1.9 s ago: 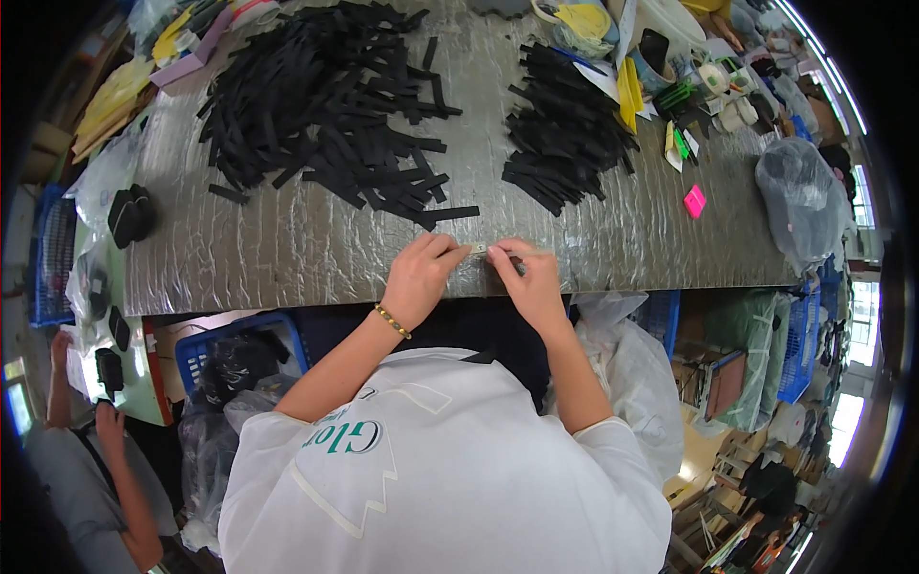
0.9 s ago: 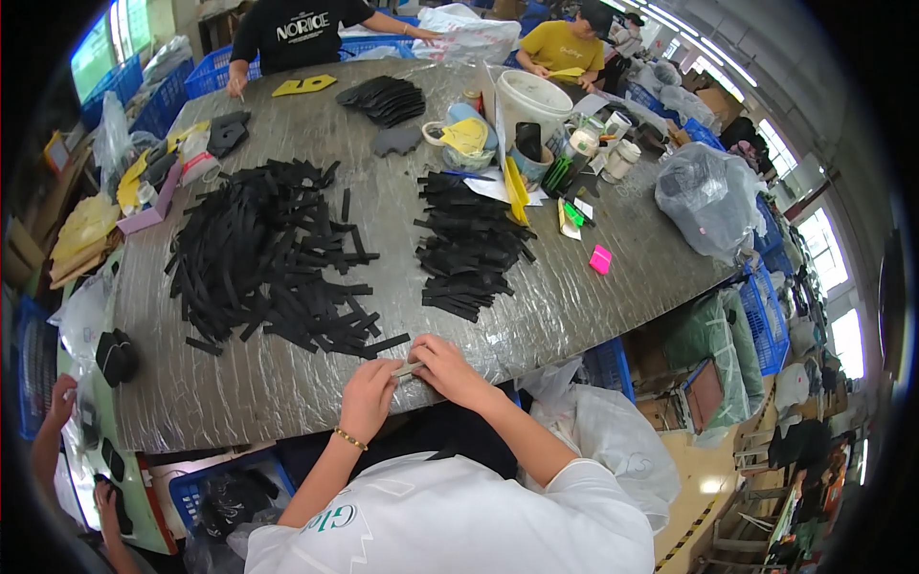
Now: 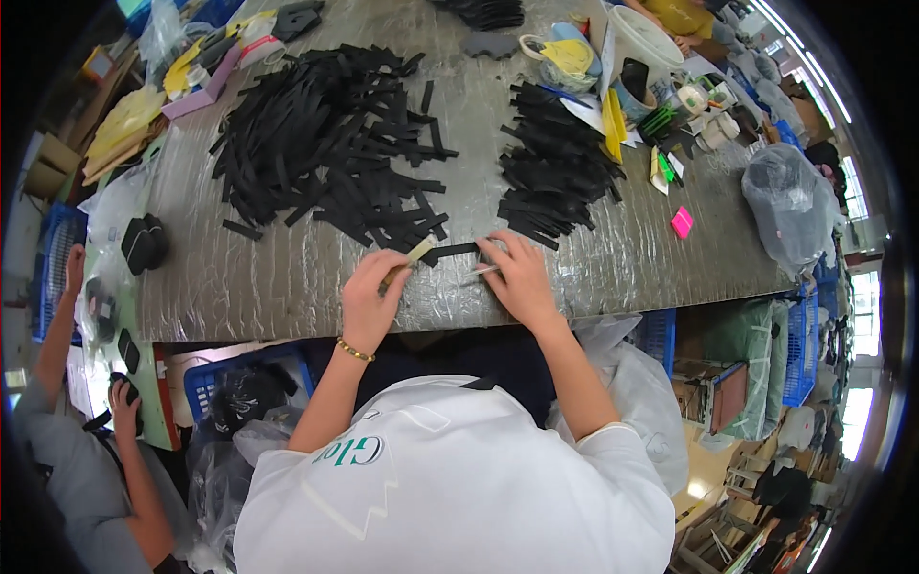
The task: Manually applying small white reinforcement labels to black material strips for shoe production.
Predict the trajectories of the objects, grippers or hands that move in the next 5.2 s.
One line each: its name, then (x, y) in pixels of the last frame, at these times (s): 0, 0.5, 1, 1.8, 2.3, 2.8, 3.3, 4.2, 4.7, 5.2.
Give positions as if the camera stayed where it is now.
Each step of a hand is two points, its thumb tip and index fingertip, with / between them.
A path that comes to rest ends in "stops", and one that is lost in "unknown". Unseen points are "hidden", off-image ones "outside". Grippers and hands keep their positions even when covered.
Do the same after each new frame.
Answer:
small cream marking template: (415, 254) (465, 283) (470, 287) (475, 287) (475, 286) (477, 287) (465, 286) (390, 242) (392, 243) (427, 247)
thin silver marking pen: (485, 270) (493, 309) (495, 301) (525, 282) (521, 285) (517, 291) (494, 290) (500, 294) (442, 261) (466, 271)
black material strip: (454, 250) (476, 290) (490, 288) (500, 285) (495, 286) (511, 298) (491, 298) (486, 258) (519, 237) (519, 237)
black material strip: hidden (412, 253) (412, 253) (412, 253) (412, 253) (412, 253) (412, 253) (412, 253) (416, 254) (441, 255)
left hand: (404, 274)/(402, 264) (451, 299)/(454, 291) (449, 304)/(460, 294) (450, 305)/(473, 291) (452, 304)/(474, 291) (453, 302)/(475, 281) (456, 296)/(470, 259) (378, 264)/(376, 256) (377, 266)/(372, 255) (412, 270)/(410, 260)
right hand: (487, 269)/(486, 242) (485, 304)/(490, 286) (484, 295)/(492, 291) (505, 277)/(499, 282) (497, 284)/(496, 284) (491, 290)/(490, 288) (476, 288)/(475, 285) (502, 287)/(503, 270) (433, 265)/(442, 254) (461, 274)/(460, 256)

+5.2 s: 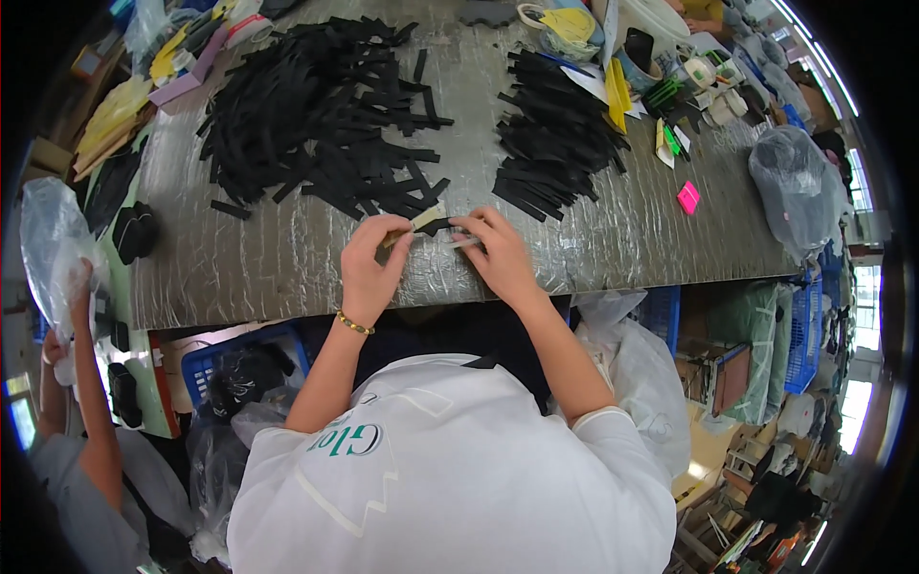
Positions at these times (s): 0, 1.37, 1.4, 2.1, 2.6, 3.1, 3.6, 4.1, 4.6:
small cream marking template: (424, 218) (473, 261) (472, 261) (477, 260) (477, 260) (478, 259) (467, 261) (474, 258) (455, 251)
thin silver marking pen: (465, 243) (497, 272) (499, 268) (518, 259) (532, 259) (528, 261) (509, 263) (485, 263) (491, 276)
black material strip: (438, 225) (492, 266) (491, 266) (498, 260) (496, 260) (497, 261) (498, 270) (481, 255) (466, 262)
left hand: (408, 242)/(406, 232) (450, 278)/(464, 266) (450, 278)/(465, 266) (451, 279)/(471, 266) (452, 278)/(473, 266) (454, 277)/(472, 266) (453, 270)/(469, 232) (452, 269)/(467, 238) (433, 268)/(433, 258)
right hand: (460, 246)/(458, 227) (488, 268)/(493, 265) (492, 266)/(495, 265) (549, 234)/(510, 243) (506, 253)/(498, 258) (501, 256)/(497, 259) (478, 263)/(476, 265) (490, 263)/(488, 253) (486, 275)/(483, 256)

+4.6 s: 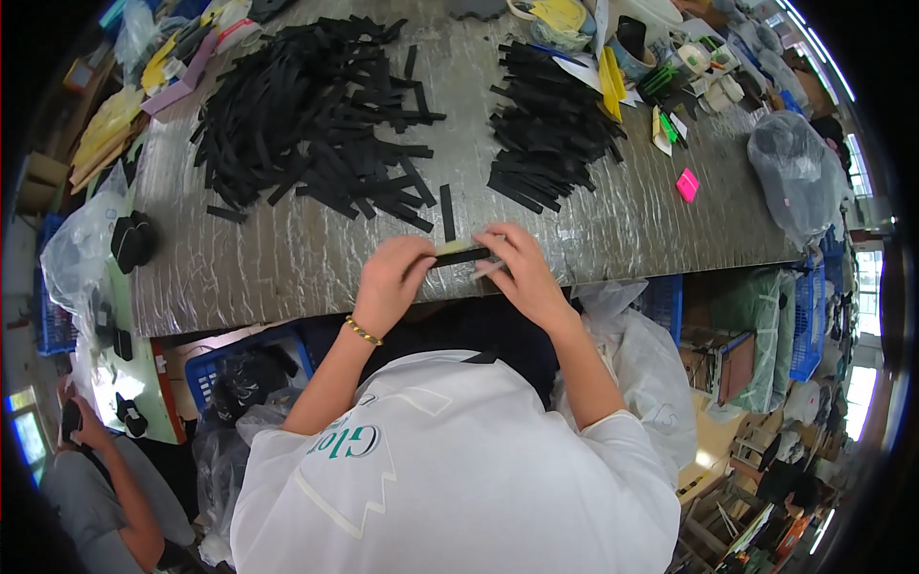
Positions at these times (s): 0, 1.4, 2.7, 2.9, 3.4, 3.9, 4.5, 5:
small cream marking template: (451, 247) (466, 251) (473, 248) (471, 249) (467, 250) (470, 250) (411, 218) (389, 211)
thin silver marking pen: (488, 270) (491, 257) (521, 247) (523, 248) (509, 252) (479, 252) (490, 276) (439, 229)
black material strip: (462, 257) (527, 205) (527, 205) (527, 205) (527, 205) (527, 205) (527, 205) hidden
black material strip: (447, 212) (487, 248) (493, 249) (493, 249) (497, 258) (475, 246) (460, 249) (513, 209)
left hand: (430, 264)/(429, 254) (446, 269)/(453, 261) (454, 269)/(476, 253) unknown
right hand: (483, 270)/(480, 250) (482, 263)/(489, 248) (495, 244)/(495, 247) (497, 245)/(496, 246) (480, 253)/(478, 251) (485, 254)/(481, 243) (486, 264)/(485, 246) (435, 238)/(442, 222)

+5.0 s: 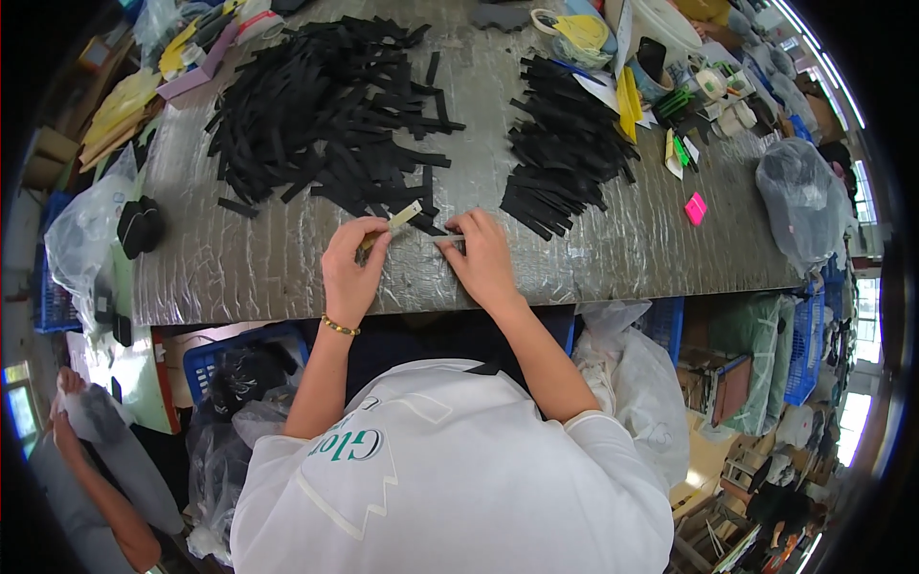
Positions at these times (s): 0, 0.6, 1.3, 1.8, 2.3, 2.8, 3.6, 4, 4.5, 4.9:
small cream marking template: (402, 217) (467, 265) (478, 262) (477, 262) (480, 262) (467, 262) (471, 260) (393, 214) (390, 214) (461, 263)
thin silver marking pen: (449, 238) (493, 272) (505, 270) (528, 263) (527, 266) (504, 265) (490, 259) (496, 287) (420, 255) (491, 314)
black material strip: (428, 227) (491, 266) (497, 265) (497, 263) (498, 264) (494, 272) (477, 267) (468, 255) (515, 218) (515, 218)
black material strip: hidden (408, 218) (408, 218) (408, 218) (408, 218) (408, 218) (408, 218) (408, 218) (415, 218) (466, 272)
left hand: (383, 238)/(380, 229) (447, 277)/(453, 268) (455, 279)/(468, 267) (453, 281)/(478, 268) (455, 280)/(478, 266) (459, 270)/(472, 244) (455, 270)/(460, 252) (381, 237)/(379, 228) (374, 236)/(371, 228) (442, 273)/(444, 264)
right hand: (446, 247)/(453, 231) (484, 276)/(490, 264) (497, 269)/(500, 265) (500, 260)/(500, 261) (499, 262)/(499, 260) (475, 266)/(473, 263) (488, 267)/(488, 250) (496, 273)/(497, 256) (432, 242)/(434, 230) (488, 289)/(485, 276)

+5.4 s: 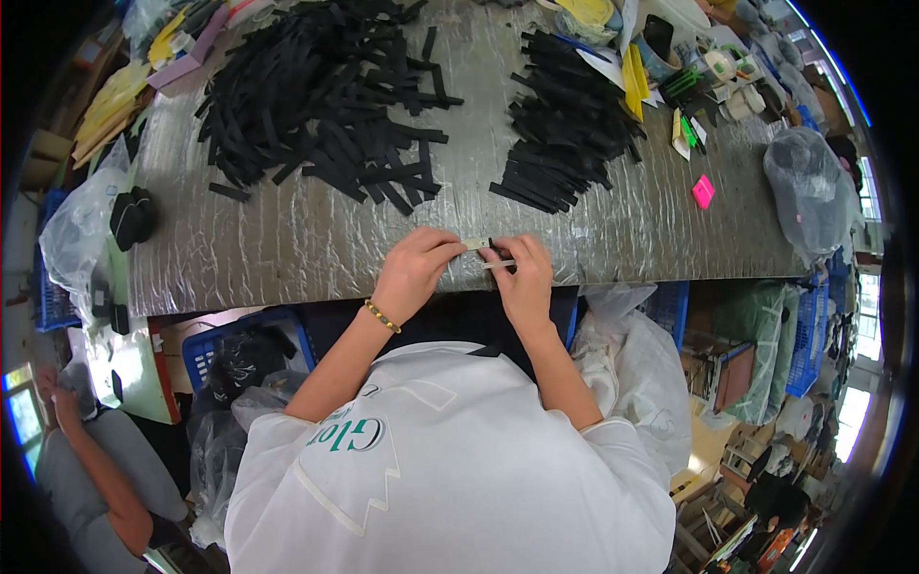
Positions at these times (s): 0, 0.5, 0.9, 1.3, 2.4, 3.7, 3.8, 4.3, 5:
thin silver marking pen: (500, 264) (549, 239) (527, 246) (528, 249) (485, 241) (488, 270) (490, 262) (507, 249) (523, 245)
black material strip: (491, 245) (493, 245) (495, 246) (496, 246) (464, 245) (514, 204) stops
black material strip: hidden hidden hidden hidden (416, 185) (486, 248) stops
right hand: (484, 255)/(496, 249) (529, 229)/(520, 235) (498, 245)/(496, 242) (499, 245)/(498, 241) (481, 248)/(480, 228) (480, 257)/(488, 243) (479, 253)/(491, 243) (498, 239)/(500, 235) (492, 242)/(492, 242)

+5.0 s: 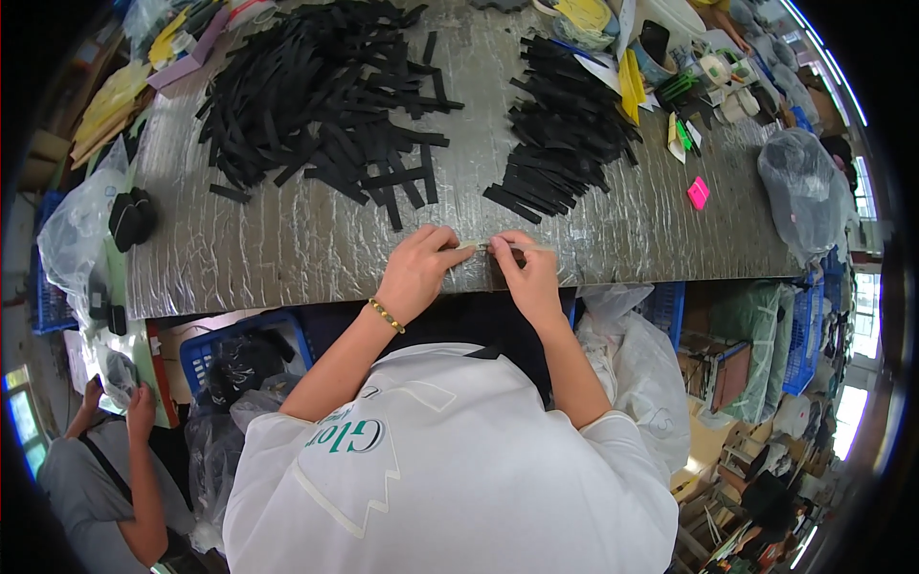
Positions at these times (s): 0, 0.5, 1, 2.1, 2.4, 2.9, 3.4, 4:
small cream marking template: (472, 247) (463, 248) (467, 245) (401, 216) (463, 240) (470, 246) (480, 246) (480, 246)
thin silver marking pen: (523, 247) (504, 250) (478, 246) (468, 238) (489, 262) (496, 260) (530, 241) (529, 248)
black material strip: (492, 250) (496, 259) (474, 242) (461, 200) (517, 203) stops
black material strip: (429, 175) (429, 175) (429, 175) (460, 238) (465, 251) (492, 247) (500, 246) (500, 248)
left hand: (445, 264)/(471, 251) (448, 254)/(470, 219) (449, 253)/(465, 219) (383, 235)/(382, 225) (440, 254)/(444, 244) (448, 264)/(459, 252) (453, 263)/(473, 251) (454, 265)/(478, 252)
right hand: (492, 244)/(492, 244) (476, 248)/(474, 248) (483, 250)/(480, 235) (474, 218)/(481, 210) (484, 257)/(486, 246) (486, 260)/(498, 249) (519, 240)/(519, 237) (500, 246)/(500, 244)

